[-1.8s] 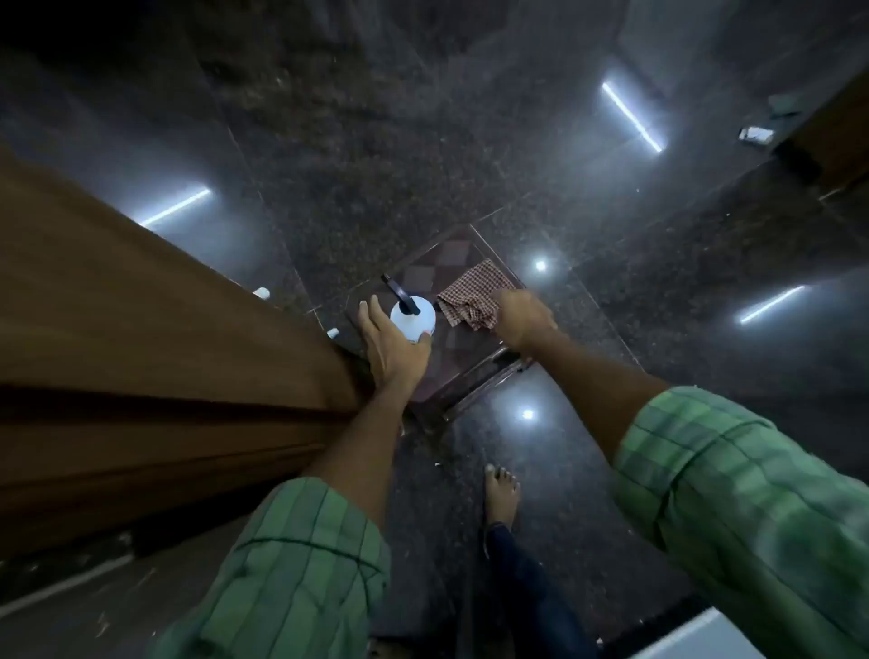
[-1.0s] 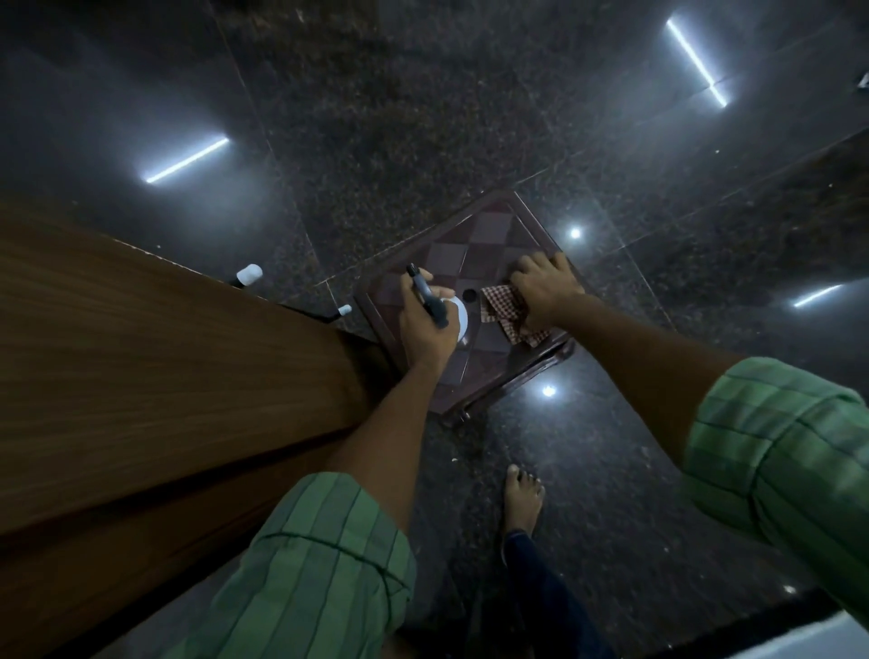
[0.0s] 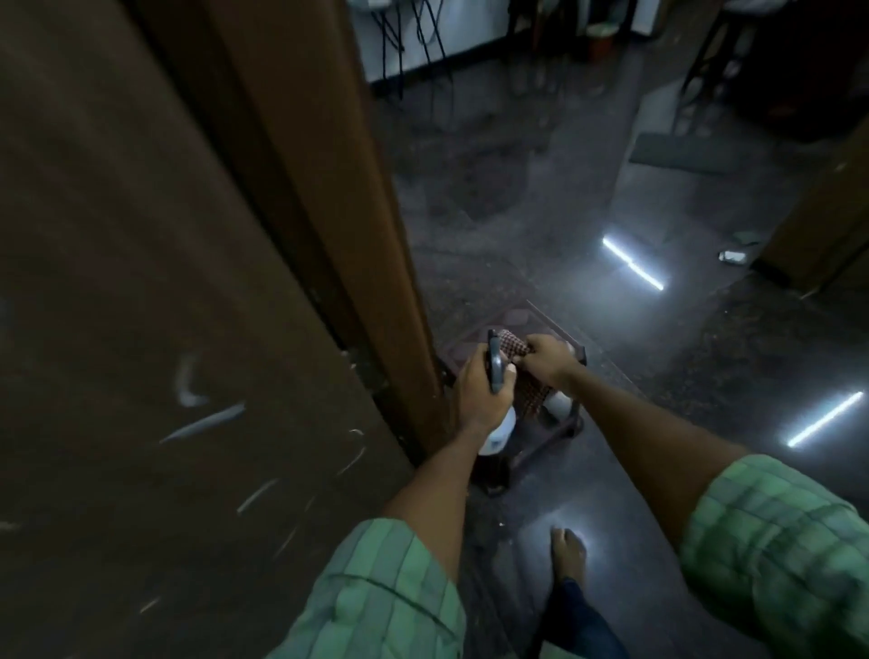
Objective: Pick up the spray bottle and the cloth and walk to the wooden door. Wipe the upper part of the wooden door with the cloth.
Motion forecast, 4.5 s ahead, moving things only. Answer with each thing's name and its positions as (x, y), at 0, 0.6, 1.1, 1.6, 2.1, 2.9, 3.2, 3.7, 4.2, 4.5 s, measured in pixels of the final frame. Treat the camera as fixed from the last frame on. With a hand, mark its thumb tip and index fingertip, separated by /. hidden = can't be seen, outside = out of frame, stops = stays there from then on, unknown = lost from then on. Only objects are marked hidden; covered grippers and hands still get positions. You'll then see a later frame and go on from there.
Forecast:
white spray bottle with black nozzle: (497, 408) (275, 435) outside hidden hidden hidden hidden hidden hidden hidden
red and white checkered cloth: (524, 370) (371, 345) outside hidden hidden hidden hidden hidden hidden hidden
left hand: (513, 365)/(502, 360) (281, 334)/(276, 359) outside unknown
right hand: (516, 358)/(525, 362) (348, 318)/(356, 320) outside unknown

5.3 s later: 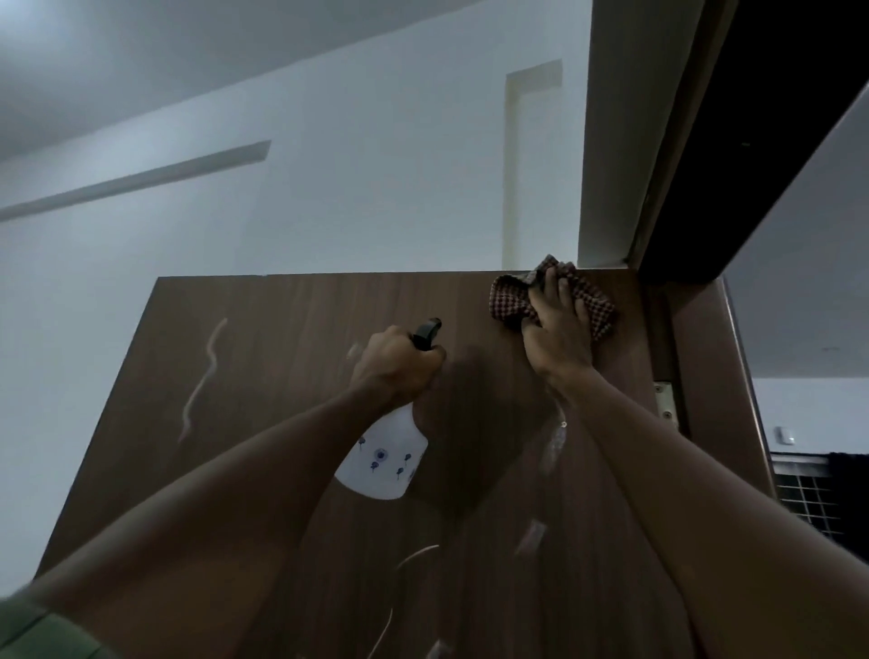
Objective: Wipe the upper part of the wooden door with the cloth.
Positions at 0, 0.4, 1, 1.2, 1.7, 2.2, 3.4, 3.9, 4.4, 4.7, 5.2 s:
white spray bottle with black nozzle: (391, 429) (365, 406) (332, 401) (304, 400) (274, 406) (256, 406) (204, 393) (177, 404) (142, 390) (147, 384) (122, 388)
red and white checkered cloth: (551, 299) (533, 291) (432, 325) (453, 286) (432, 279) (366, 321) (316, 324) (316, 316) (306, 291) (286, 307) (274, 285)
left hand: (436, 348)/(428, 367) (421, 331)/(408, 349) (385, 331)/(376, 347) (357, 332)/(348, 345) (323, 337)/(316, 348) (307, 337)/(295, 351) (256, 328)/(248, 344) (224, 343)/(218, 353) (191, 336)/(185, 345) (189, 327)/(187, 336) (166, 332)/(163, 343)
right hand: (531, 319)/(534, 271) (502, 305)/(512, 266) (426, 361)/(394, 310) (435, 310)/(431, 261) (411, 300)/(411, 254) (362, 351)/(336, 302) (318, 354)/(285, 307) (304, 335)/(297, 291) (284, 311)/(293, 267) (280, 330)/(265, 285) (259, 307)/(258, 265)

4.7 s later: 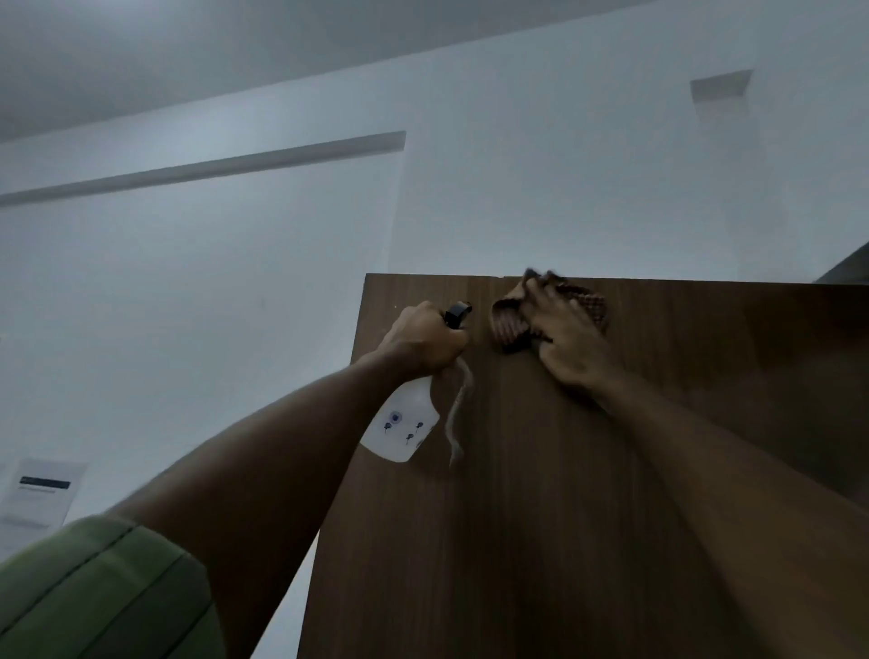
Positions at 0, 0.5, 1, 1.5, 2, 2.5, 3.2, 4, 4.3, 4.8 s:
white spray bottle with black nozzle: (410, 397) (374, 400) (350, 390) (322, 395) (288, 404) (278, 418) (259, 454) (281, 455) (306, 453) (326, 439)
red and white checkered cloth: (547, 312) (526, 288) (468, 298) (429, 336) (436, 295) (390, 283) (406, 305) (407, 408) (415, 403) (428, 416)
left hand: (461, 332)/(453, 343) (426, 336)/(416, 350) (397, 320)/(386, 339) (371, 331)/(362, 346) (334, 342)/(330, 359) (332, 357)/(327, 374) (329, 409)/(312, 425) (355, 390)/(336, 410) (386, 389)/(366, 407) (394, 373)/(381, 386)
right hand: (536, 338)/(520, 287) (506, 311)/(502, 264) (452, 326)/(437, 275) (438, 361)/(403, 319) (429, 322)/(409, 276) (384, 311)/(362, 262) (391, 326)/(378, 289) (425, 438)/(374, 393) (429, 436)/(383, 385) (445, 449)/(396, 406)

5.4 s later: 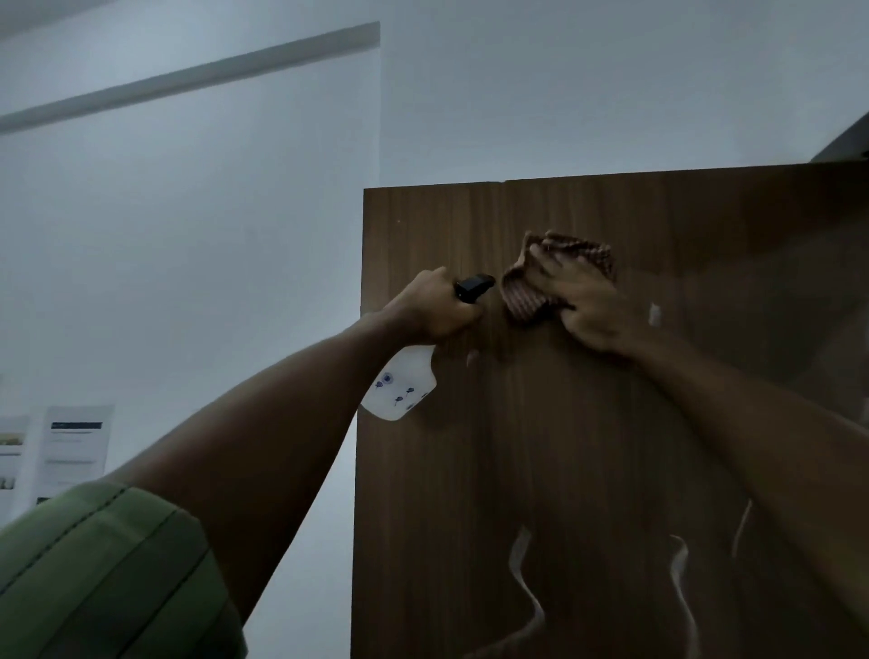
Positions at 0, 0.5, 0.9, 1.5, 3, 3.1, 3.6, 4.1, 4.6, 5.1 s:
white spray bottle with black nozzle: (411, 363) (476, 350) (524, 338) (595, 352) (724, 324) (737, 332) (796, 344) (834, 385) outside outside
red and white checkered cloth: (557, 274) (608, 260) (660, 261) (684, 330) (840, 266) (829, 317) outside outside outside outside
left hand: (478, 307)/(465, 316) (542, 295)/(529, 302) (587, 278)/(576, 286) (659, 289)/(645, 298) (790, 262)/(784, 273) (802, 269)/(789, 280) outside/(867, 302) outside outside outside
right hand: (561, 308)/(523, 263) (601, 288)/(576, 241) (653, 293)/(627, 243) (707, 359)/(660, 322) (826, 305)/(800, 252) (849, 349)/(807, 301) outside outside outside outside

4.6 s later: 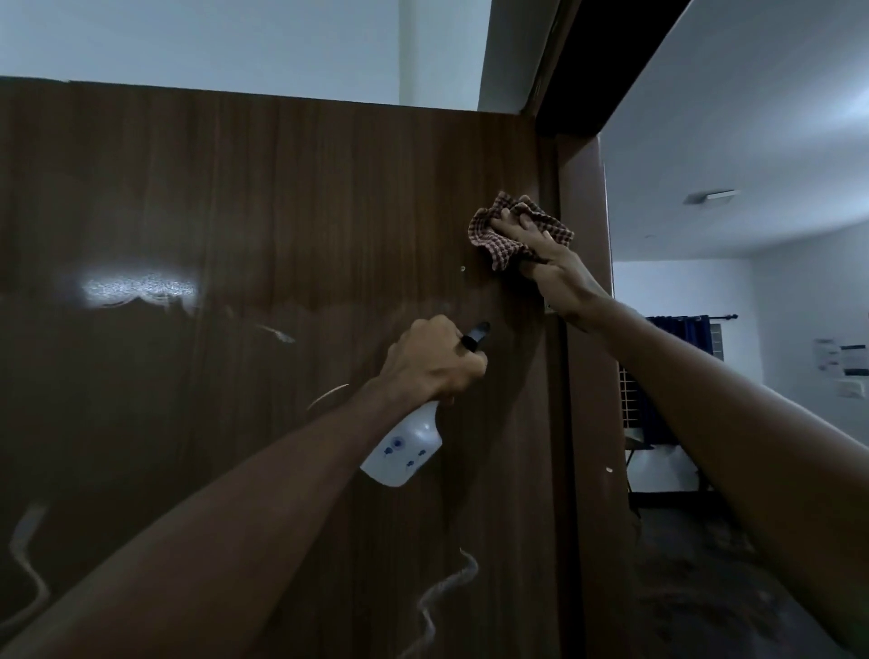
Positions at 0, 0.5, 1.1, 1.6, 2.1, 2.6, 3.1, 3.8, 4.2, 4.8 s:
white spray bottle with black nozzle: (414, 423) (405, 408) (349, 417) (308, 430) (229, 444) (227, 464) (196, 474) (98, 481) (60, 480) outside
red and white checkered cloth: (519, 234) (520, 340) (479, 277) (463, 250) (424, 274) (406, 281) (333, 365) (235, 329) (210, 326) (217, 325)
left hand: (476, 352)/(464, 362) (460, 332)/(451, 350) (400, 338)/(392, 359) (363, 351)/(354, 369) (293, 361)/(288, 365) (294, 376)/(280, 392) (259, 380)/(244, 403) (174, 380)/(156, 405) (139, 375)/(124, 401) (58, 401)/(51, 425)
right hand: (523, 268)/(494, 220) (520, 381)/(495, 325) (477, 315)/(453, 257) (449, 286)/(439, 226) (414, 310)/(399, 250) (386, 312)/(381, 253) (347, 402)/(300, 350) (212, 374)/(192, 324) (198, 377)/(164, 321) (213, 363)/(170, 314)

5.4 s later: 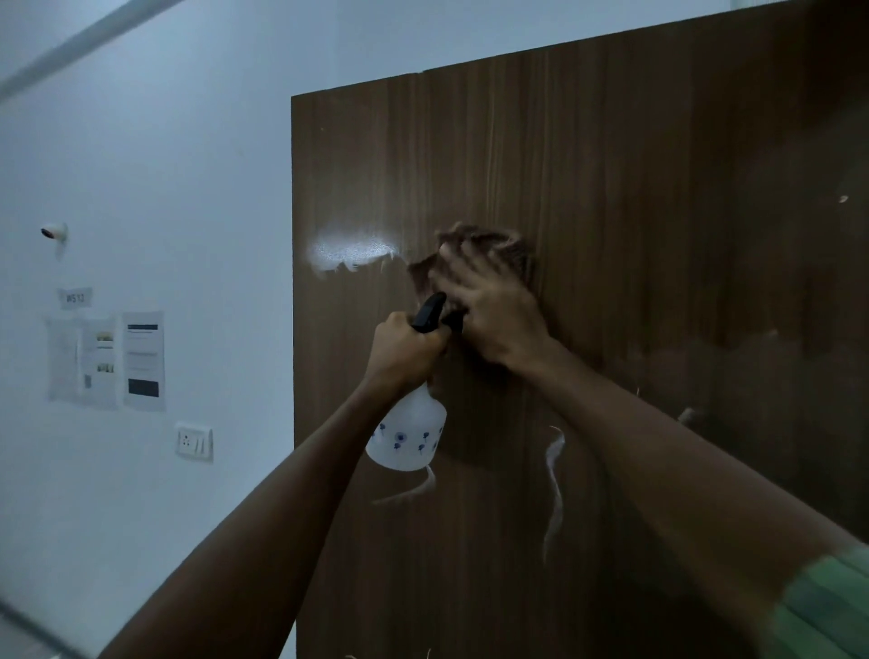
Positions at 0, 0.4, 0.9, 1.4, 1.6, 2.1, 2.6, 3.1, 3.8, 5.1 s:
white spray bottle with black nozzle: (411, 404) (356, 413) (339, 405) (317, 416) (296, 418) (271, 394) (239, 389) (229, 403) (224, 458) (259, 457)
red and white checkered cloth: (472, 272) (491, 250) (421, 331) (409, 313) (388, 259) (348, 274) (318, 305) (309, 288) (312, 328) (368, 331)
left hand: (442, 330)/(434, 350) (393, 346)/(387, 363) (375, 329)/(368, 353) (353, 337)/(352, 359) (338, 341)/(335, 362) (303, 320)/(302, 344) (265, 320)/(261, 346) (259, 336)/(256, 360) (267, 395)/(257, 417) (294, 393)/(287, 405)
right hand: (463, 309)/(437, 271) (481, 287)/(471, 227) (426, 368)/(381, 331) (419, 345)/(373, 314) (377, 290)/(354, 252) (342, 312)/(314, 280) (334, 335)/(286, 311) (327, 315)/(284, 289) (311, 354)/(287, 318) (364, 360)/(346, 311)

